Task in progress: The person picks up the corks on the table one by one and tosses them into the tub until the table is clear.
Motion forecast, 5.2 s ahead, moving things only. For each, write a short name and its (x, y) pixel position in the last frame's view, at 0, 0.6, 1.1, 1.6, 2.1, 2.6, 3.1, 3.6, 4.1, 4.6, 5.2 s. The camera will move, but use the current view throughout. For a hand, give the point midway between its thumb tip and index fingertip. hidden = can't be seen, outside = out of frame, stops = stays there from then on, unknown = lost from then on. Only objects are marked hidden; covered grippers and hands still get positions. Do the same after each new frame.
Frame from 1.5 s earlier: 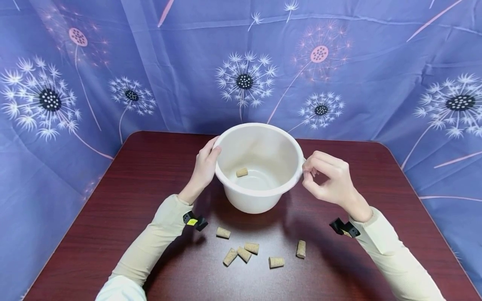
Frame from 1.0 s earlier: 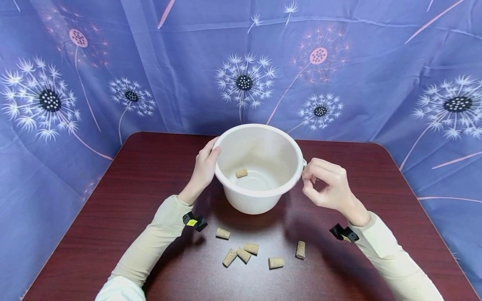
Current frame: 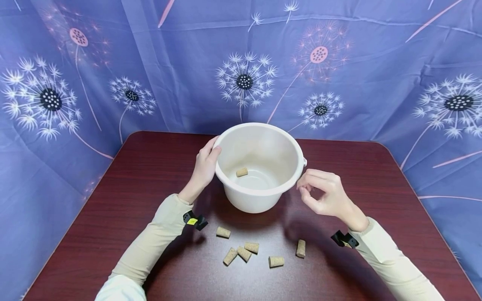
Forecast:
right hand: (304, 189) (301, 196) (300, 199) (297, 208) (295, 214) (293, 220) (293, 232) (295, 238) (297, 240) (300, 243) (301, 246)

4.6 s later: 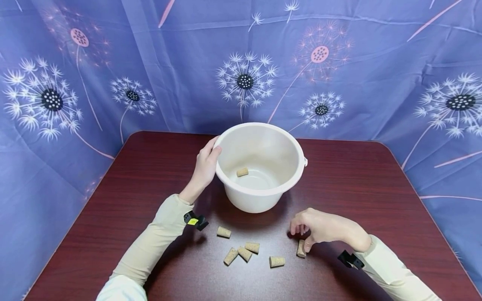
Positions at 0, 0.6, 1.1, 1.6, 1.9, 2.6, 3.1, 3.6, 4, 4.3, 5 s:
tan cork: (301, 248) (301, 248) (302, 250) (301, 254) (297, 249) (287, 235) (285, 231) (286, 227) (290, 220) stops
right hand: (301, 243) (301, 246) (303, 250) (306, 256) (302, 250) (290, 239) (291, 234) (290, 226) (293, 222) stops

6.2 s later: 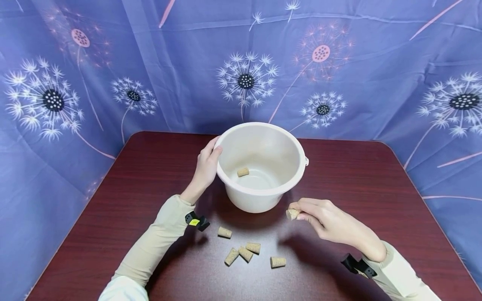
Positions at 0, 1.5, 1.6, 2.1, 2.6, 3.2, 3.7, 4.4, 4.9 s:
tan cork: (293, 213) (298, 205) (298, 205) (298, 202) (299, 200) (299, 197) (299, 194) (301, 190) (301, 187)
right hand: (294, 216) (301, 208) (301, 208) (302, 205) (301, 203) (301, 200) (301, 196) (303, 192) (302, 189)

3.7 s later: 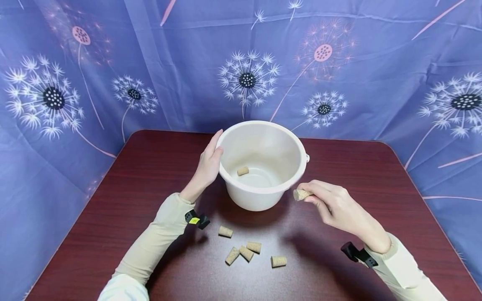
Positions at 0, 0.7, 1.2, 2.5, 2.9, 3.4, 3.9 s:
tan cork: (301, 194) (303, 190) (303, 187) (302, 176) (301, 173) (298, 168) (297, 166)
right hand: (303, 196) (305, 192) (304, 189) (303, 177) (302, 174) (300, 169) (300, 167)

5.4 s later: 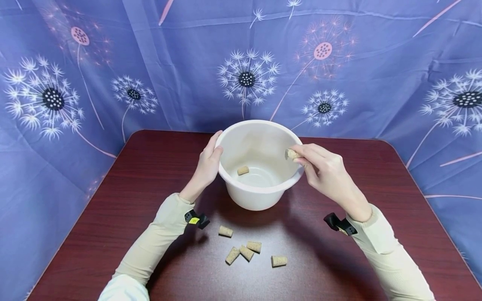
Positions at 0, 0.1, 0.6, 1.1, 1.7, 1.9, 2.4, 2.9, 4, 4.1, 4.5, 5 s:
tan cork: (292, 154) (292, 153) (291, 148) (259, 178) stops
right hand: (294, 154) (294, 153) (294, 149) (297, 147) (297, 150) (297, 151) (303, 157) (307, 168) (311, 192) (309, 194) (298, 205) (287, 217)

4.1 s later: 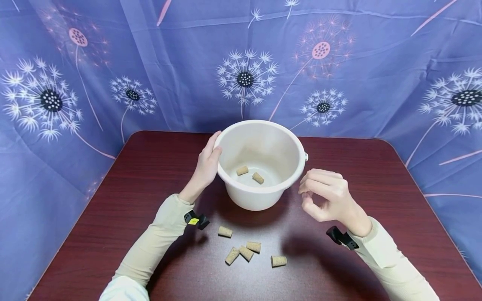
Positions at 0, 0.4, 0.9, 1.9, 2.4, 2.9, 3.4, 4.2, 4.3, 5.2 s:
right hand: (308, 193) (297, 205) (285, 217) (276, 226) (276, 235) (277, 243) (276, 248) (277, 260) (277, 261) (278, 274)

